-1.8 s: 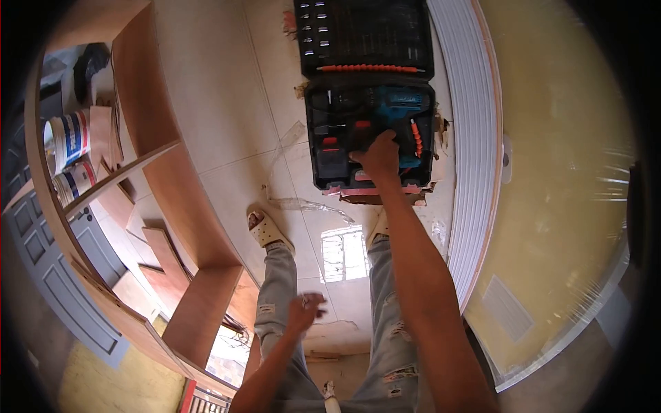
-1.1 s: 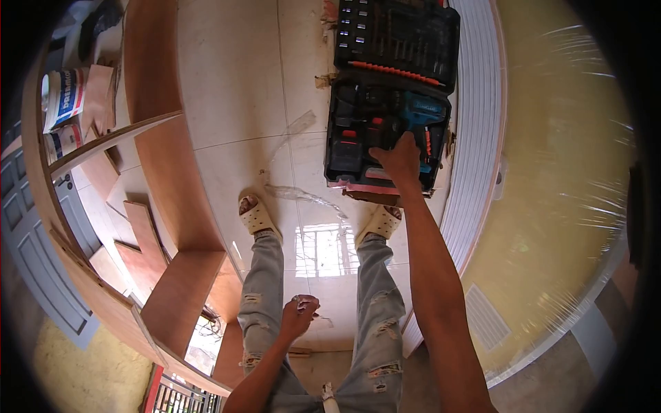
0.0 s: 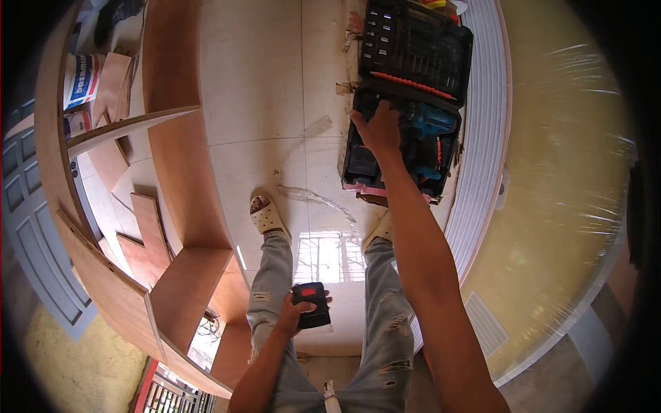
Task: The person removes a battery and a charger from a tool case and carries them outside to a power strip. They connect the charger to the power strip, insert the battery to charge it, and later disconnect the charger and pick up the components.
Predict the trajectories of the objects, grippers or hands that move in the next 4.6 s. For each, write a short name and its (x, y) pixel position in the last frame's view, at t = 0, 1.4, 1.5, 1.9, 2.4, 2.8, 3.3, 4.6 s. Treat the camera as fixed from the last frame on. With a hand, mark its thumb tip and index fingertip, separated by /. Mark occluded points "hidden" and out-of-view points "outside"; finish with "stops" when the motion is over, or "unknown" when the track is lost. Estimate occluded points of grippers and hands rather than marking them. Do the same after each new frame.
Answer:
black drill battery with red latch: (311, 306) (329, 313) (333, 344) hidden hidden hidden hidden hidden
black plug-in charger with cord: (376, 106) (432, 220) (437, 246) outside hidden outside hidden hidden
left hand: (313, 306)/(318, 288) (314, 305)/(335, 279) (318, 346)/(350, 305) unknown
right hand: (356, 111)/(381, 103) (459, 217)/(434, 209) (469, 251)/(448, 239) unknown

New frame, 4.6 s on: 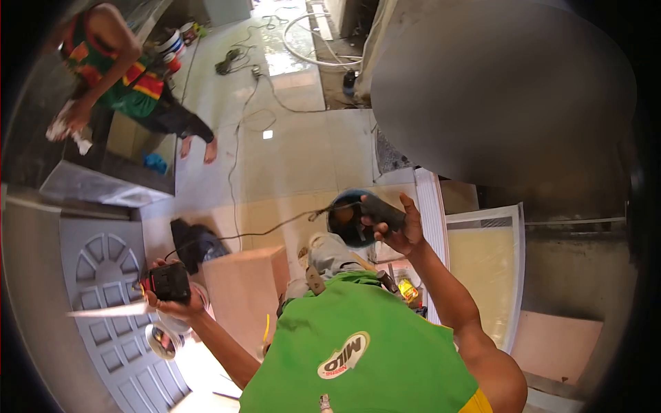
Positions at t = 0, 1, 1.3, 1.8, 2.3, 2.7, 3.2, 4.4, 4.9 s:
black drill battery with red latch: (168, 283) (263, 16) outside outside outside outside outside outside outside
black plug-in charger with cord: (383, 213) (308, 2) outside outside outside outside outside outside outside
left hand: (148, 292)/(153, 268) (260, 11)/(272, 16) outside outside outside outside outside outside outside
right hand: (404, 194)/(367, 202) outside/(298, 4) outside outside outside outside outside outside outside

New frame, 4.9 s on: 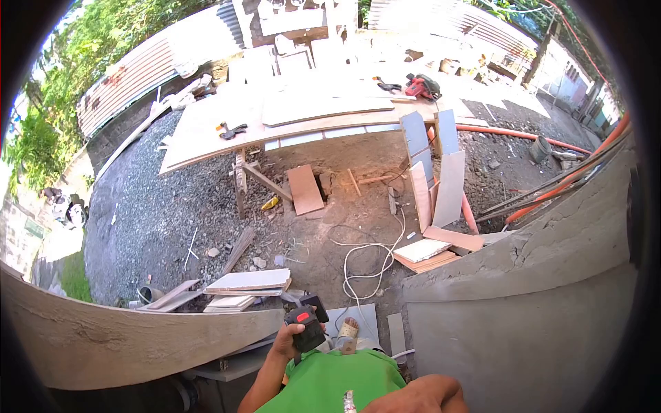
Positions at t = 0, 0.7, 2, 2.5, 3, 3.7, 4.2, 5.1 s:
black drill battery with red latch: (306, 328) (329, 316) outside outside hidden hidden hidden outside
black plug-in charger with cord: (315, 309) (348, 303) outside outside hidden hidden hidden outside
left hand: (301, 327)/(314, 310) (326, 303)/(343, 292) outside outside unknown
right hand: outside (424, 329)/(426, 305) unknown

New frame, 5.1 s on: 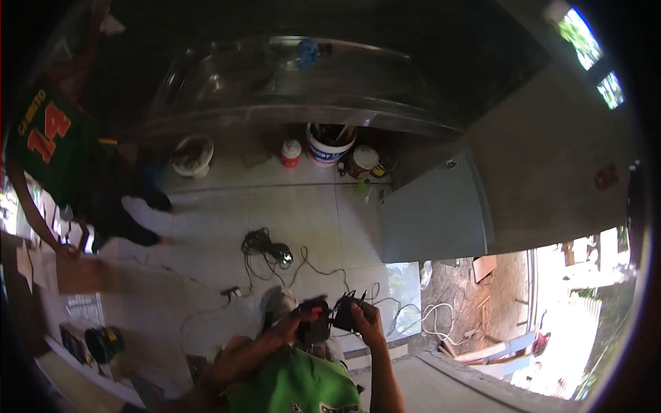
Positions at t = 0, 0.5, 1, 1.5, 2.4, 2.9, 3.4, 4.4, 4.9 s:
black drill battery with red latch: (313, 320) (338, 246) (329, 216) (344, 208) (345, 214) (344, 211) (346, 213) (332, 214) (319, 205)
black plug-in charger with cord: (351, 314) (351, 228) (329, 203) (345, 199) (348, 205) (346, 204) (349, 205) (326, 201) (326, 202)
left hand: (315, 315)/(326, 298) (351, 226)/(354, 234) (331, 203)/(333, 206) (348, 199)/(348, 201) (350, 206)/(350, 208) (349, 204)/(350, 206) (352, 206)/(352, 208) (331, 201)/(328, 205) (327, 187)/(322, 189)
right hand: (355, 301)/(353, 315) (346, 218)/(348, 224) (343, 185)/(347, 189) (346, 170)/(351, 161) (340, 160)/(337, 165) (343, 159)/(341, 165) (342, 160)/(341, 167) stops

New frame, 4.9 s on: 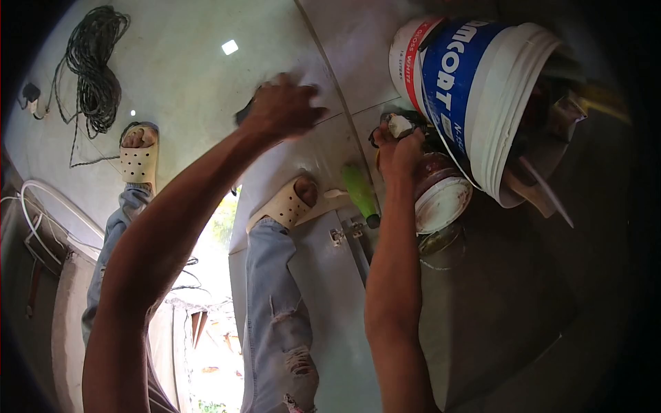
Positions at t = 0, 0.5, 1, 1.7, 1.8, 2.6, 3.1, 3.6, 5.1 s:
black drill battery with red latch: (248, 114) (346, 114) (354, 157) (208, 200) (203, 195) hidden hidden hidden hidden
white universal plug adapter: (400, 126) (418, 131) (419, 131) (224, 157) (221, 146) hidden hidden hidden hidden
left hand: (323, 114)/(314, 92) (416, 147)/(406, 122) (417, 144)/(393, 136) (227, 154)/(235, 160) (220, 147)/(232, 158) unknown
right hand: (416, 128)/(401, 117) (437, 123)/(418, 105) (428, 120)/(411, 110) (252, 123)/(281, 121) (257, 132)/(284, 133) unknown

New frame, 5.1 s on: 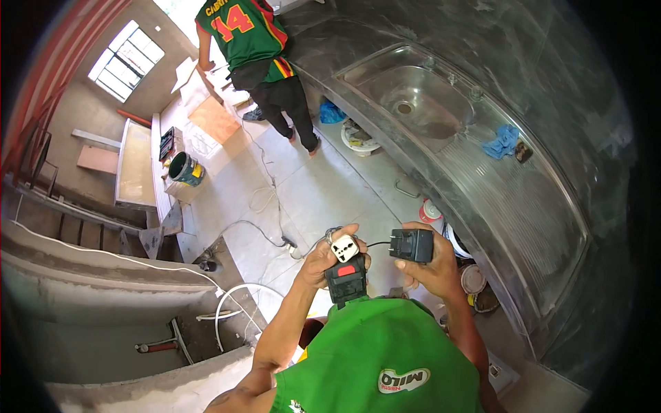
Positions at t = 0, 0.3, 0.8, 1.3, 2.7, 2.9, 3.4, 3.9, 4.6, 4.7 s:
black drill battery with red latch: (347, 280) (341, 277) (342, 279) (346, 280) (350, 308) (351, 310) (358, 314) (360, 314) (377, 303) (377, 303)
black plug-in charger with cord: (413, 245) (408, 255) (401, 262) (407, 260) (380, 276) (384, 278) (393, 281) (395, 285) (418, 280) (420, 281)
white universal plug adapter: (345, 248) (341, 246) (343, 250) (353, 248) (359, 275) (360, 276) (371, 281) (375, 281) (388, 275) (387, 273)
left hand: (330, 254)/(354, 224) (324, 251)/(353, 221) (324, 248)/(354, 235) (336, 242)/(361, 234) (345, 268)/(364, 276) (349, 273)/(368, 275) (363, 276)/(378, 278) (371, 279)/(384, 280) (381, 266)/(392, 271) (383, 267)/(394, 270)
right hand: (400, 264)/(404, 230) (396, 275)/(406, 238) (388, 281)/(401, 242) (391, 276)/(404, 250) (371, 286)/(382, 268) (373, 290)/(385, 269) (383, 294)/(393, 273) (384, 300)/(393, 275) (404, 294)/(415, 273) (406, 295)/(416, 274)

